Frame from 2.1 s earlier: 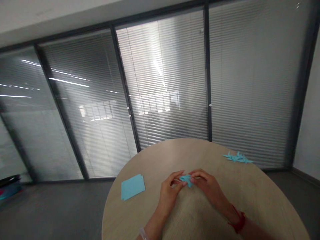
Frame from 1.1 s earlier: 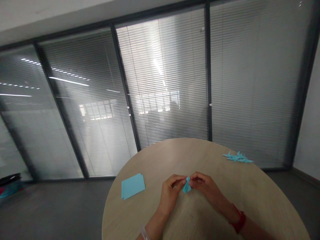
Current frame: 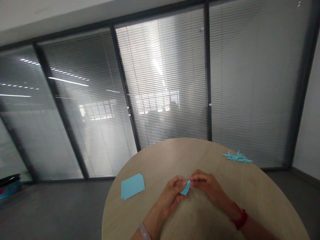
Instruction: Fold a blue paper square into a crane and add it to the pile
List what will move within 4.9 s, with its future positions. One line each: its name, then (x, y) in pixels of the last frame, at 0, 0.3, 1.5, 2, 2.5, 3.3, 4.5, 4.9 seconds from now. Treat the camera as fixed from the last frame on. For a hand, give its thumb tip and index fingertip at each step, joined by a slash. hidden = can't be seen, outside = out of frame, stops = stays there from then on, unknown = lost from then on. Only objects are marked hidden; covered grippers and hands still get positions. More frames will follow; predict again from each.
partly folded blue paper crane: (186, 189) (185, 189) (187, 183) (188, 186) (188, 189) (186, 183) (180, 184) (181, 182)
left hand: (187, 183)/(185, 185) (186, 183)/(187, 184) (191, 186)/(192, 181) (188, 182)/(194, 182) (189, 184)/(192, 185) (187, 182)/(189, 182) (187, 181)/(189, 185) (186, 181)/(187, 182)

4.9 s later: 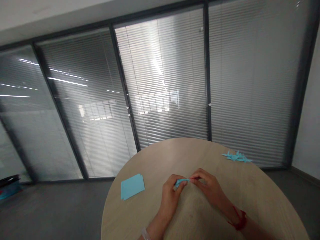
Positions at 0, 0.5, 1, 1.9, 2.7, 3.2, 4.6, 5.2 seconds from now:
partly folded blue paper crane: (181, 182) (182, 181) (185, 181) (186, 181) (185, 187) (188, 182) (185, 177) (185, 176)
left hand: (186, 181)/(187, 182) (186, 182)/(186, 181) (185, 182)/(186, 180) (183, 180)/(186, 179) (189, 183)/(191, 190) (188, 183)/(187, 189) (184, 182)/(183, 168) (180, 178)/(184, 177)
right hand: (190, 179)/(190, 182) (189, 182)/(189, 182) (191, 180)/(190, 183) (191, 179)/(191, 182) (189, 185)/(192, 188) (193, 181)/(197, 187) (190, 182)/(188, 185) (190, 179)/(189, 182)

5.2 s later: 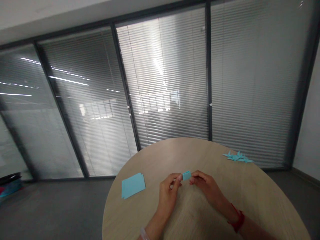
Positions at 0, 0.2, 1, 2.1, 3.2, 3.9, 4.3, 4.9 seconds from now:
partly folded blue paper crane: (186, 175) (186, 176) (186, 179) (183, 180) (188, 182) (188, 185) (186, 183) (184, 180)
left hand: (181, 177)/(185, 177) (184, 180)/(185, 175) (181, 179)/(185, 178) (184, 179)/(185, 176) (185, 181)/(188, 188) (187, 182)/(188, 186) (184, 180)/(185, 188) (182, 177)/(182, 184)
right hand: (191, 178)/(190, 182) (190, 179)/(190, 182) (189, 181)/(188, 185) (188, 184)/(187, 188) (190, 178)/(189, 181) (188, 182)/(189, 186) (186, 186)/(187, 190) (186, 188)/(189, 193)

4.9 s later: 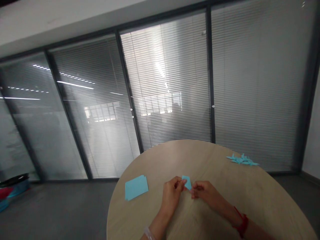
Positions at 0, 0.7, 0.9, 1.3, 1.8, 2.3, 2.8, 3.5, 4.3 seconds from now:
partly folded blue paper crane: (187, 183) (186, 184) (187, 186) (186, 189) (186, 190) (187, 176) (185, 184) (186, 190) (191, 194)
left hand: (185, 180)/(186, 186) (189, 179)/(187, 188) (186, 177)/(186, 186) (187, 178)/(187, 186) (189, 181)/(187, 185) (183, 175)/(185, 174) (183, 177)/(185, 179) (186, 180)/(188, 184) (198, 196)/(197, 197)
right hand: (190, 191)/(193, 195) (190, 192)/(193, 198) (190, 193)/(193, 199) (189, 196)/(193, 201) (190, 197)/(193, 202) (192, 183)/(195, 189) (191, 193)/(188, 183) (190, 191)/(189, 193) (194, 181)/(195, 187)

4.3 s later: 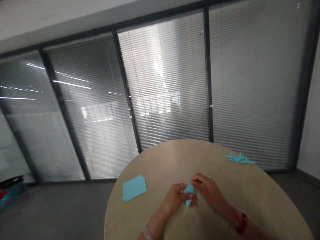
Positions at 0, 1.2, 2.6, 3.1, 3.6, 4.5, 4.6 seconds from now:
partly folded blue paper crane: (189, 194) (188, 192) (189, 191) (187, 187) (188, 191) stops
left hand: (195, 196)/(194, 197) (192, 197)/(194, 195) (190, 188)/(189, 189) (189, 184)/(186, 183) (190, 185)/(189, 186) (185, 178)/(184, 188) (184, 178)/(184, 189)
right hand: (192, 181)/(192, 187) (190, 186)/(191, 187) (189, 184)/(190, 184) (189, 186)/(191, 190) (188, 189)/(192, 192) (186, 198)/(187, 207) (185, 199)/(187, 208)

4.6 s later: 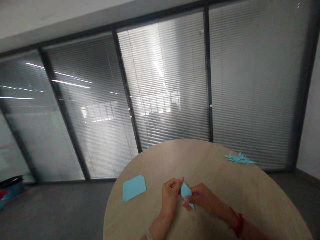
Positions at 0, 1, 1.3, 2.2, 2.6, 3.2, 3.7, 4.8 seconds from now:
partly folded blue paper crane: (187, 193) (185, 181) (182, 183) (184, 191) (184, 191) (188, 198) (190, 199) (187, 184)
left hand: (184, 178)/(183, 190) (177, 175)/(183, 183) (181, 178)/(182, 182) (186, 184)/(188, 188) (186, 184)/(187, 189) (188, 184)/(190, 196) (195, 197)/(194, 194) (188, 184)/(187, 181)
right hand: (185, 199)/(187, 208) (193, 186)/(189, 186) (189, 191)/(185, 189) (186, 210)/(184, 198) (188, 202)/(185, 199) (192, 187)/(189, 191) (193, 186)/(189, 189) (189, 183)/(190, 190)

